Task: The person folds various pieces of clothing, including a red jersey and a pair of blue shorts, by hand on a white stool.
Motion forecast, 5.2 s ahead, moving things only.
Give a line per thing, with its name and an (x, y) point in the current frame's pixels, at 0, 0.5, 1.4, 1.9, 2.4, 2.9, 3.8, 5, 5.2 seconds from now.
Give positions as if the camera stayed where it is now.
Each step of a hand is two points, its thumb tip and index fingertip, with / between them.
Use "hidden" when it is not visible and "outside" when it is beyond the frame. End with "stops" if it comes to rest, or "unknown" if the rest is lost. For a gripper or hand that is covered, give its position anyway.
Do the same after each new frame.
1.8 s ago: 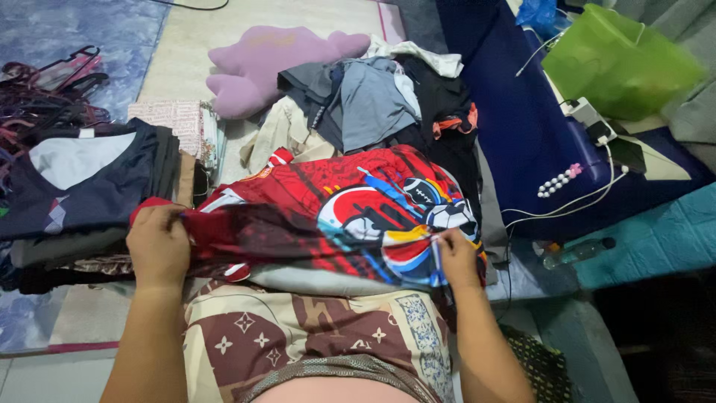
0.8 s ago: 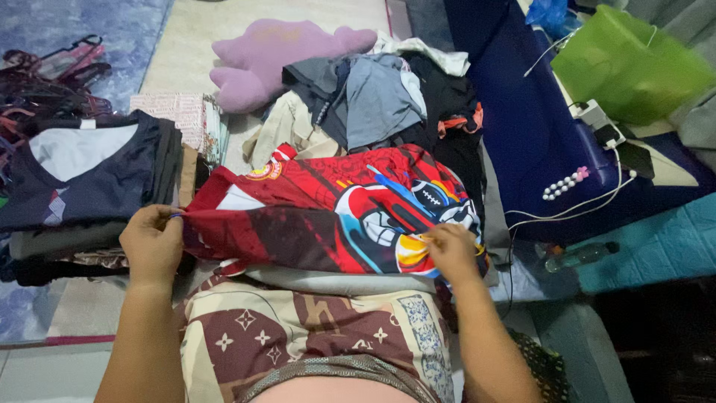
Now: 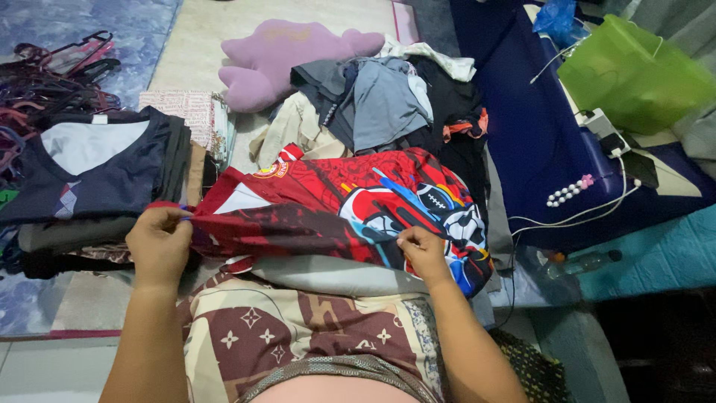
red sports jersey: (336, 215) (335, 216) (338, 217) (336, 200) (339, 194) (340, 205) (344, 246) (330, 252) (336, 251)
left hand: (184, 220)/(186, 214) (200, 241)/(199, 232) (184, 226)/(184, 225) (273, 240)/(264, 201) (243, 220)/(246, 209) (239, 252)/(238, 229) (264, 360)/(281, 334) (205, 268)/(188, 247) (201, 287)/(179, 262)
right hand: (399, 242)/(400, 240) (399, 265)/(398, 252) (426, 261)/(429, 257) (422, 243)/(428, 235) (455, 229)/(456, 224) (468, 244)/(460, 231) (500, 277)/(488, 263) (409, 277)/(410, 264) (414, 271)/(415, 269)

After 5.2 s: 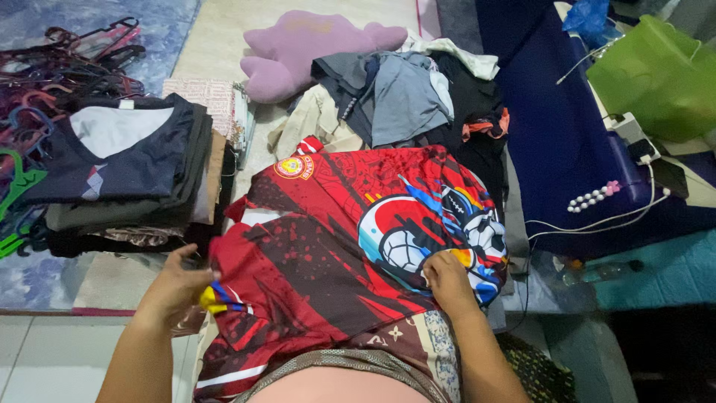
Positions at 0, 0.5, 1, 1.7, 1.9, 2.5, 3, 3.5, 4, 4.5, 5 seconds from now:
red sports jersey: (349, 246) (350, 245) (350, 240) (354, 234) (355, 234) (360, 227) (355, 310) (361, 240) (358, 245) (362, 236) (356, 235)
left hand: (215, 276)/(195, 249) (211, 256)/(209, 249) (234, 283)/(240, 251) (253, 276)/(245, 229) (251, 267)/(253, 241) (228, 282)/(236, 277) (171, 209)/(178, 203) (256, 156)/(246, 144) (268, 207)/(244, 170) (263, 209)/(238, 180) (272, 176)/(250, 142)
right hand: (426, 270)/(428, 268) (446, 249)/(445, 245) (445, 271)/(446, 252) (477, 260)/(474, 241) (474, 261)/(472, 239) (499, 271)/(496, 258) (572, 254)/(563, 246) (470, 193)/(473, 181) (482, 214)/(493, 203) (489, 188)/(505, 175) (470, 197)/(500, 189)

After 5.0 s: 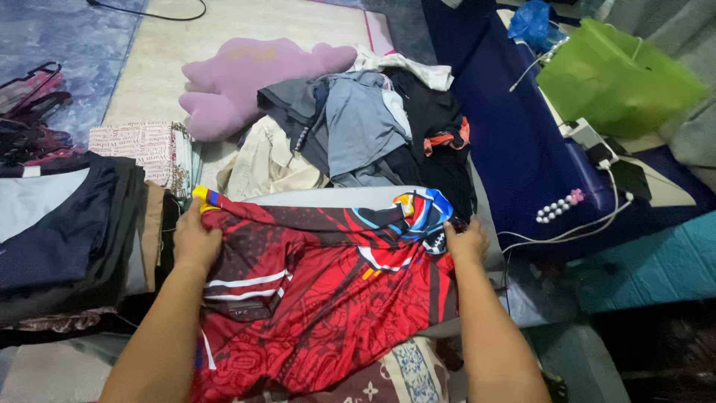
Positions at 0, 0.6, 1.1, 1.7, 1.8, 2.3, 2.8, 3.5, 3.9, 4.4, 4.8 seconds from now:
red sports jersey: (324, 285) (330, 273) (328, 275) (331, 287) (329, 289) (330, 285) (338, 266) (339, 280) (334, 278) (317, 278) (325, 286)
left hand: (222, 232)/(193, 197) (239, 204)/(235, 198) (272, 280)/(250, 241) (224, 326)/(220, 290) (223, 311)/(226, 287) (217, 284)/(208, 260) (214, 237)/(220, 215) (218, 240)/(217, 235) (222, 236)/(208, 228) (204, 272)/(183, 257) (197, 395)/(183, 393)
right hand: (445, 225)/(475, 213) (468, 205)/(474, 206) (416, 255)/(433, 222) (438, 299)/(442, 280) (379, 301)/(382, 271) (284, 286)/(264, 266) (294, 292)/(269, 279) (300, 253)/(307, 236) (316, 233)/(322, 209) (310, 302)/(314, 257) (310, 380)/(297, 341)

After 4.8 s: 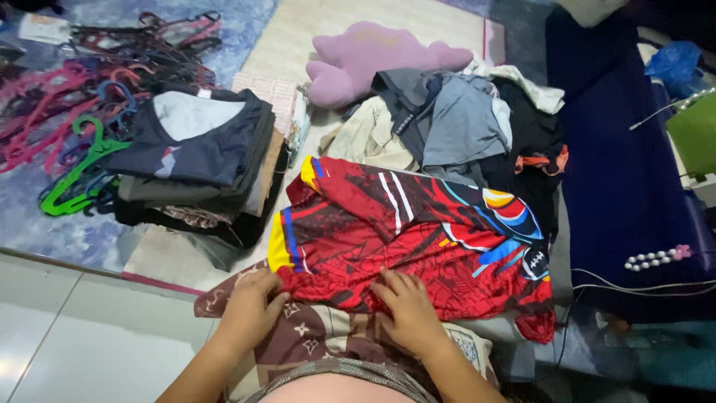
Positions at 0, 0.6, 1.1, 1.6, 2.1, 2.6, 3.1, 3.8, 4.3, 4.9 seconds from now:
red sports jersey: (408, 244) (407, 254) (397, 243) (399, 216) (401, 215) (404, 218) (403, 219) (404, 218) (403, 216) (409, 215)
left hand: (287, 296)/(276, 290) (274, 295)/(284, 293) (262, 292)/(274, 275) (290, 176)/(294, 174) (273, 224)/(263, 203) (269, 211)/(272, 206) (259, 221)/(265, 224) (269, 208)/(275, 203) (291, 201)/(300, 182) (287, 180)/(279, 182)
right hand: (375, 318)/(372, 282) (388, 311)/(385, 285) (488, 294)/(485, 279) (502, 219)/(501, 215) (475, 225)/(486, 212) (478, 231)/(480, 227) (477, 229)/(480, 225) (477, 228)/(481, 224) (416, 217)/(422, 203) (379, 207)/(384, 200)

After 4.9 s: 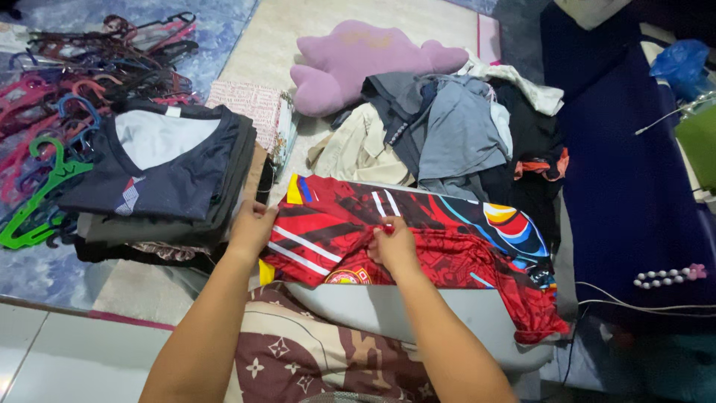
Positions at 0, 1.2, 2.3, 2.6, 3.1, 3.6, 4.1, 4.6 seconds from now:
left hand: (274, 206)/(266, 208) (287, 220)/(275, 220) (279, 239)/(284, 203) (298, 247)/(303, 216) (281, 242)/(269, 204) (291, 244)/(288, 213) (275, 235)/(269, 230) (269, 232)/(272, 225)
right hand: (376, 233)/(381, 224) (344, 240)/(344, 227) (356, 231)/(356, 207) (331, 244)/(354, 208) (332, 234)/(341, 219) (374, 220)/(365, 214) (342, 242)/(352, 240) (373, 235)/(371, 224)

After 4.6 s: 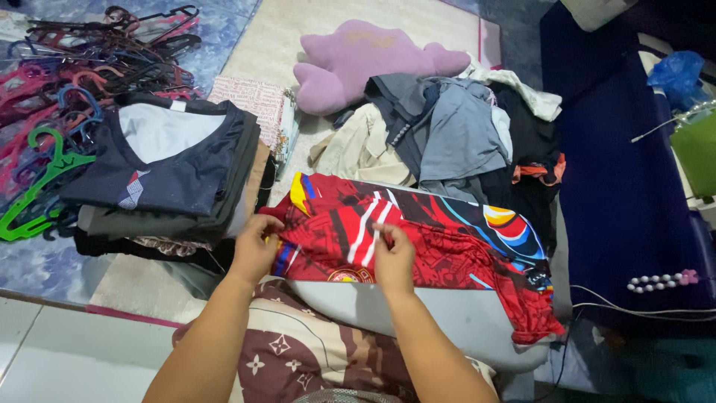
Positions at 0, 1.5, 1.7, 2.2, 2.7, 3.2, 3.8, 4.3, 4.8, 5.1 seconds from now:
red sports jersey: (414, 241) (417, 240) (408, 241) (410, 247) (419, 250) (416, 247) (405, 247) (412, 249) (416, 253) (409, 257)
left hand: (272, 231)/(276, 224) (334, 282)/(343, 245) (317, 278)/(339, 246) (304, 250)/(320, 223) (296, 257)/(317, 227) (295, 258)/(315, 229) (383, 312)/(400, 291) (380, 302)/(395, 282) (372, 303)/(391, 282) (371, 308)/(386, 291)
right hand: (377, 236)/(375, 225) (362, 253)/(367, 218) (425, 262)/(440, 230) (537, 300)/(538, 284) (573, 257)/(574, 244) (571, 240)/(576, 240) (539, 267)/(532, 269) (567, 269)/(561, 265) (586, 279)/(581, 273) (559, 299)/(554, 287)

